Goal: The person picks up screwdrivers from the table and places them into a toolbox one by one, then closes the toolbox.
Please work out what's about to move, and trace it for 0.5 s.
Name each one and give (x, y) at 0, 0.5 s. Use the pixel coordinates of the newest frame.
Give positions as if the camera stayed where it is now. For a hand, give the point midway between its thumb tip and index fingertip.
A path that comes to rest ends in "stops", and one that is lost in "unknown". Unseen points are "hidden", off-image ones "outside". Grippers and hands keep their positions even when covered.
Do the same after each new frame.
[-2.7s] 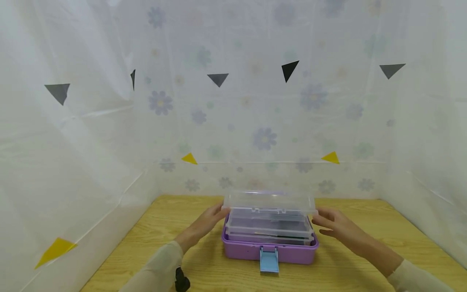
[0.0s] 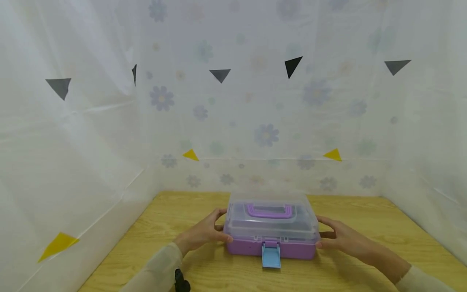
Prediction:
left hand: (234, 224) (230, 203)
right hand: (317, 226) (326, 232)

